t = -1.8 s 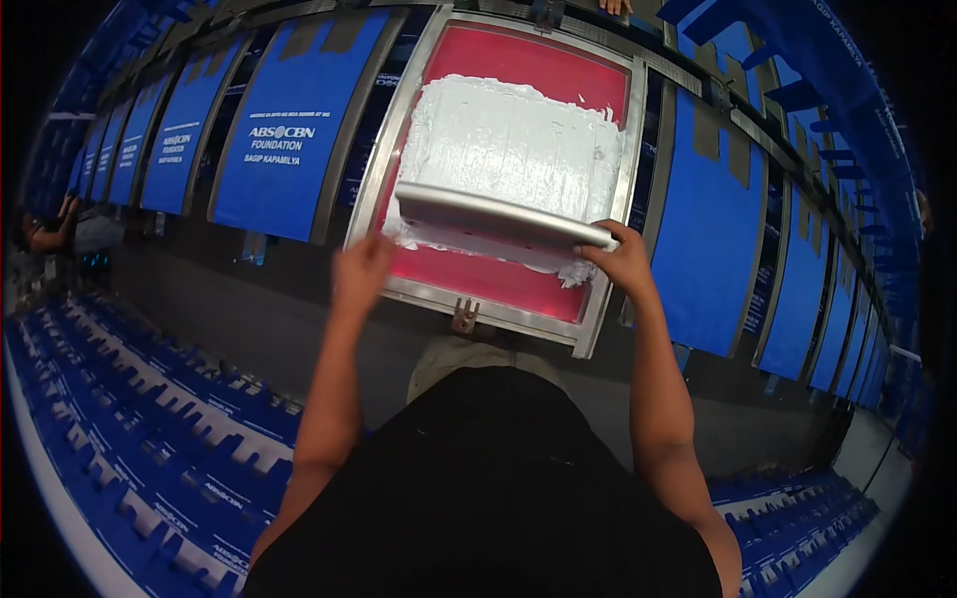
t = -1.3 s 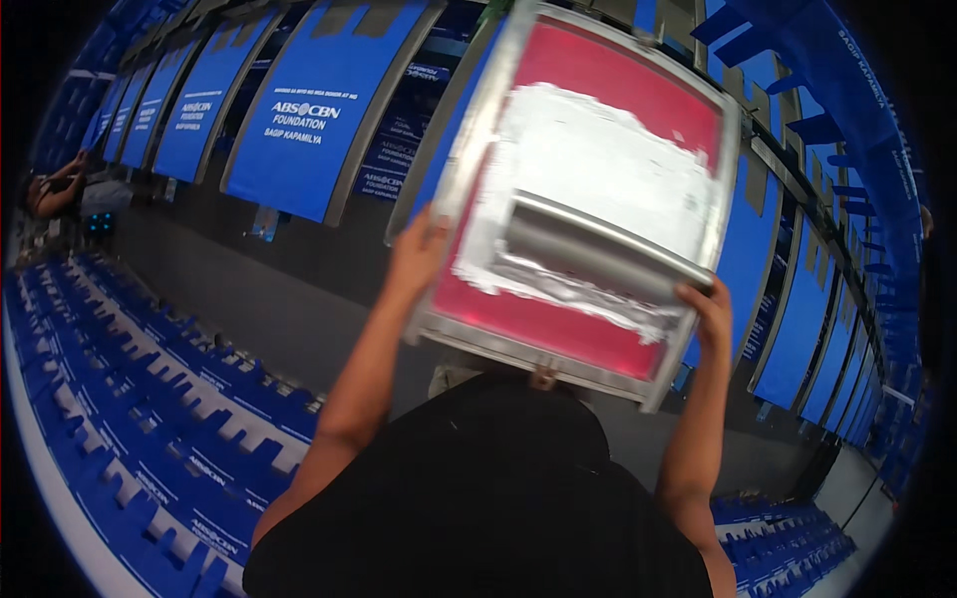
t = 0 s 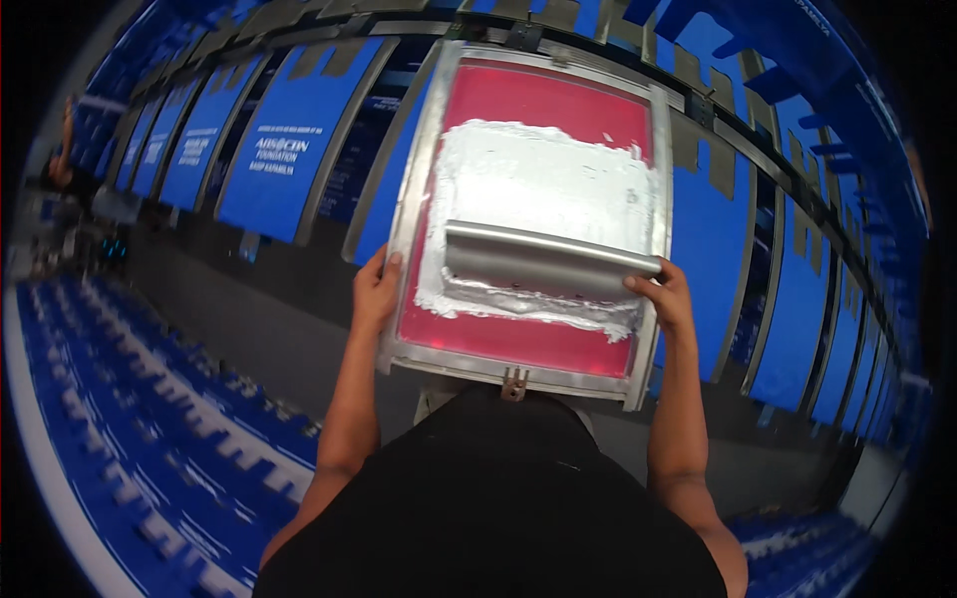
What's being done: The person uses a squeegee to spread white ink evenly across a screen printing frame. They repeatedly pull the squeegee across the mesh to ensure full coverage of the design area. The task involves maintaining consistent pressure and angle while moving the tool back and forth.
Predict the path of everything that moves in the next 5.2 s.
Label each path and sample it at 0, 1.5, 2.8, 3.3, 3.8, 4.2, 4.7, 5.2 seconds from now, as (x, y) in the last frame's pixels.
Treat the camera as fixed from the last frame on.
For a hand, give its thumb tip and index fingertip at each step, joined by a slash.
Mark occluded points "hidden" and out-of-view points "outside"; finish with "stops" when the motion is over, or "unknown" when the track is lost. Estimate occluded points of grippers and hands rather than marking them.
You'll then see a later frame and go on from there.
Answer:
screen printing frame with red mesh: (535, 214) (256, 142) (250, 133) stops
metal-handled squeegee: (550, 260) (243, 168) (210, 188) (231, 132) (241, 110) (234, 140) (213, 167) (231, 84)
left hand: (396, 256)/(393, 244) (204, 169)/(206, 164) (194, 193)/(196, 182) (211, 142)/(215, 133) (222, 118)/(226, 109) (211, 144)/(217, 135) (196, 172)/(199, 162) (178, 140)/(180, 133)
right hand: (629, 281)/(632, 264) (257, 168)/(268, 158) (234, 191)/(233, 182) (255, 132)/(260, 124) (263, 112)/(266, 105) (260, 142)/(262, 133) (234, 168)/(234, 157) (249, 81)/(256, 75)

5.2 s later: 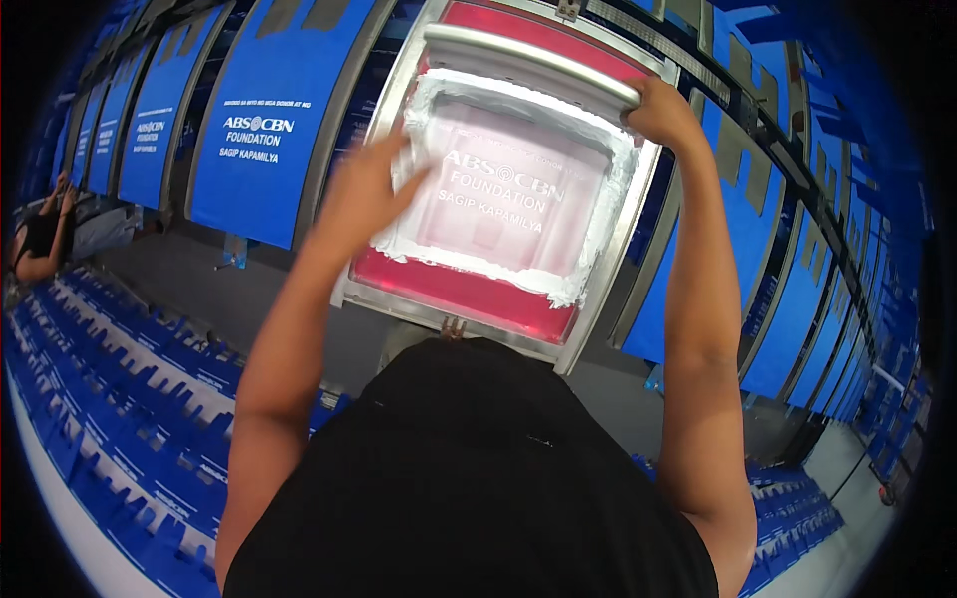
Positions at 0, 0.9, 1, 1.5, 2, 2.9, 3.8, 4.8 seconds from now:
screen printing frame with red mesh: (505, 164) (486, 211) (487, 215) (518, 316) (688, 285) (472, 106) (444, 120) (444, 120)
metal-handled squeegee: (532, 66) (446, 353) (463, 364) (523, 349) (682, 332) (494, 145) (456, 242) (437, 275)
left hand: (430, 167)/(414, 141) (438, 385)/(432, 401) (448, 396)/(440, 409) (376, 405)/(362, 397) (492, 344)/(473, 304) (316, 144)/(318, 136) (378, 231)/(384, 219) (351, 275)/(357, 252)
right hand: (636, 121)/(617, 96) (484, 380)/(472, 355) (508, 385)/(498, 359) (600, 397)/(610, 376) (740, 375)/(744, 345) (581, 184)/(594, 165) (523, 282)/(522, 260) (526, 313)/(520, 289)

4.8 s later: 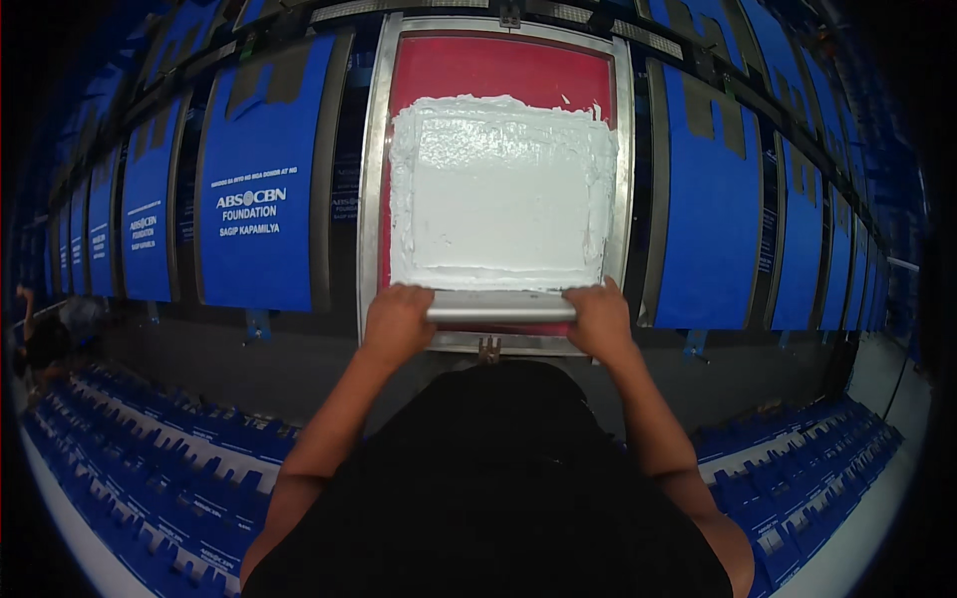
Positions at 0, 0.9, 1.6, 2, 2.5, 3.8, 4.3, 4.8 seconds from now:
metal-handled squeegee: (501, 308) (504, 239) (493, 154) (491, 290) (505, 310) (532, 132) (498, 250) (526, 222)
left hand: (425, 325)/(427, 304) (429, 247)/(435, 229) (439, 164)/(430, 150) (423, 295)/(424, 285) (431, 325)/(443, 301) (526, 337)/(523, 355) (493, 320)/(491, 338) (513, 313)/(508, 330)
right hand: (581, 322)/(572, 304) (579, 255)/(570, 234) (565, 173)/(555, 158) (558, 294)/(551, 285) (583, 318)/(568, 295) (582, 150)/(559, 128) (545, 265)/(538, 241) (580, 241)/(586, 227)

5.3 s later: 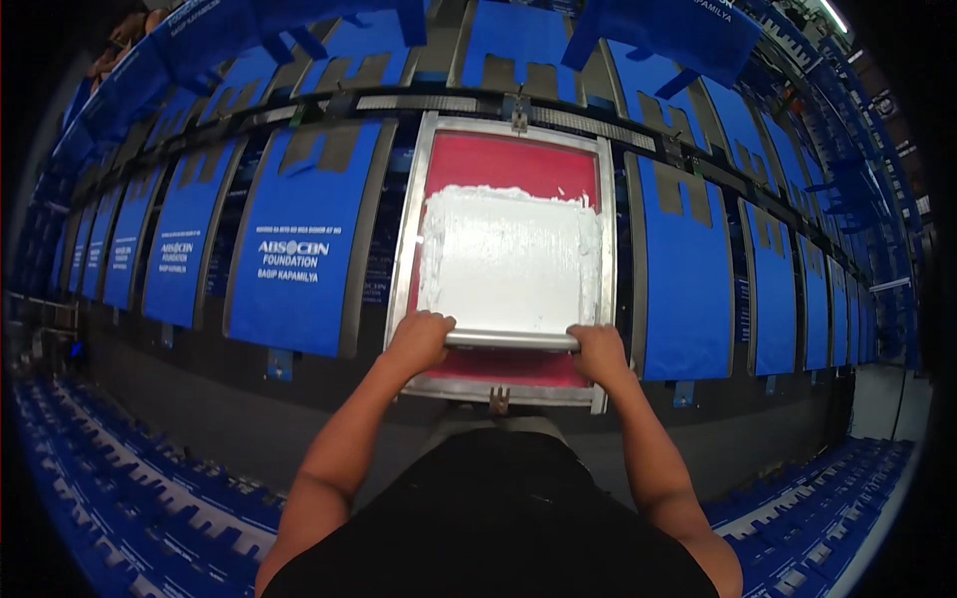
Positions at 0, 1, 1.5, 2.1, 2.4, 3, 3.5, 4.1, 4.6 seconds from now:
screen printing frame with red mesh: (510, 254) (510, 254) (510, 254) (510, 254) (510, 254) (510, 254) (510, 254) (503, 286) (503, 253)
metal-handled squeegee: (511, 342) (515, 384) (504, 242) (502, 233) (502, 361) (507, 389) (514, 216) (516, 190) (516, 342)
left hand: (442, 350)/(443, 334) (448, 393)/(448, 382) (455, 266)/(446, 250) (441, 249)/(435, 240) (431, 357)/(434, 342) (435, 382)/(445, 366) (458, 220)/(444, 198) (508, 440)/(503, 456) (512, 405)/(510, 426)
right hand: (582, 352)/(573, 337) (584, 405)/(578, 387) (564, 265)/(556, 252) (563, 258)/(558, 247) (579, 365)/(566, 348) (586, 391)/(572, 371) (588, 229)/(571, 215) (574, 211)/(558, 190) (559, 344)/(542, 326)

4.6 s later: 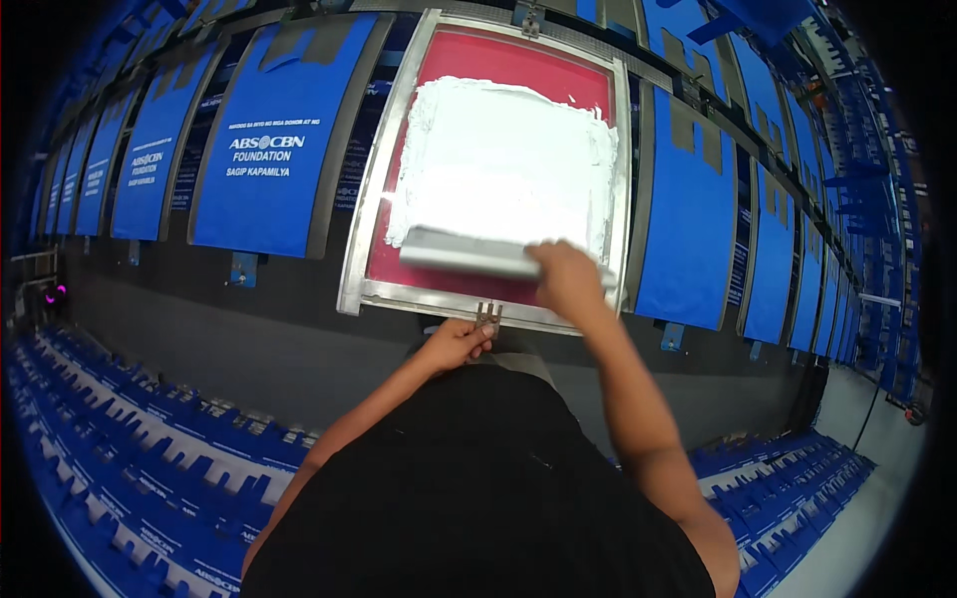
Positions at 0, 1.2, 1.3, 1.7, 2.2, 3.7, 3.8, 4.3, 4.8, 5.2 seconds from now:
screen printing frame with red mesh: (501, 161) (568, 196) (607, 213) (625, 226) (617, 202) stops
metal-handled squeegee: (502, 259) (550, 239) (591, 259) (603, 258) (604, 231) (597, 313) (596, 313) (612, 170) (604, 198) (594, 304)
left hand: (491, 326)/(487, 348) (402, 240)/(396, 228) (452, 247)/(445, 234) (478, 250)/(470, 239) (479, 217)/(468, 209) (529, 313)/(541, 289) (530, 316)/(542, 291) (548, 170)/(548, 152) (545, 196)/(545, 177) (527, 283)/(539, 266)
right hand: (548, 267)/(533, 246) (626, 262)/(627, 250) (658, 280)/(658, 267) (668, 279)/(667, 263) (670, 254)/(668, 241) (659, 327)/(652, 309) (656, 326)/(649, 309) (666, 208)/(657, 191) (661, 231)/(651, 214) (653, 312)/(645, 293)

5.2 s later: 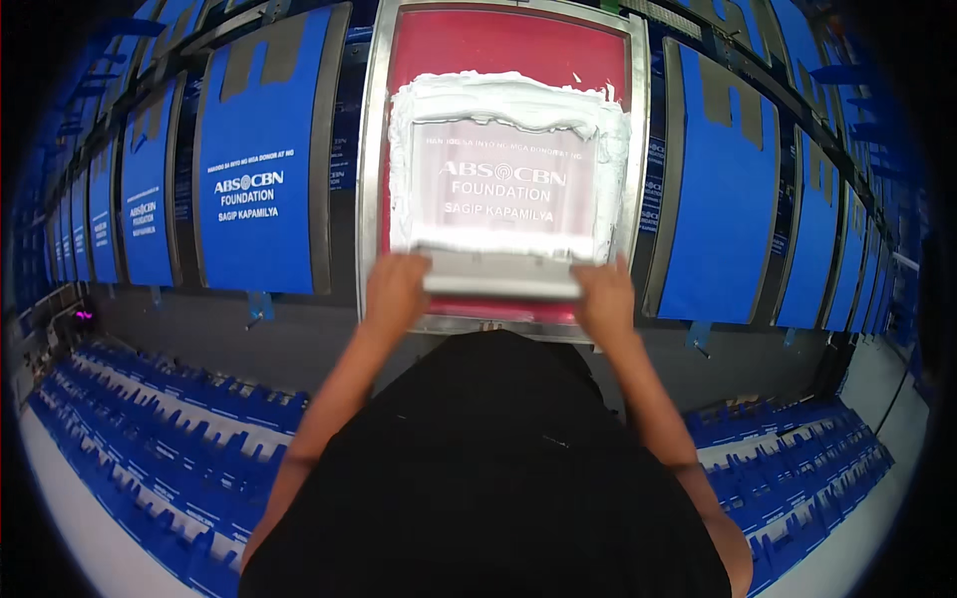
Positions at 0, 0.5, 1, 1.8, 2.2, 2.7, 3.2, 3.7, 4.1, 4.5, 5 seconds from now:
screen printing frame with red mesh: (504, 161) (504, 161) (504, 161) (494, 169) (298, 222) (324, 266) (352, 192) (239, 118) (438, 73) (467, 130) (439, 142)
metal-handled squeegee: (501, 275) (502, 287) (501, 285) (510, 79) (302, 131) (327, 373) (362, 216) (270, 158) (463, 118) (480, 152) (462, 174)
left hand: (418, 260)/(427, 241) (413, 269)/(423, 249) (413, 281)/(425, 260) (474, 344)/(455, 346) (332, 381)/(337, 395) (355, 406)/(357, 418) (248, 184)/(252, 175) (179, 192)/(187, 179) (289, 147)/(290, 142) (342, 168)/(338, 161) (325, 200)/(313, 187)
right hand: (589, 278)/(577, 254) (589, 289)/(574, 269) (595, 286)/(582, 261) (603, 112)/(589, 81) (350, 148)/(341, 116) (378, 401)/(366, 375) (414, 279)/(437, 262) (309, 161)/(329, 140) (566, 125)/(571, 109) (563, 169)/(568, 152) (546, 195)/(552, 174)

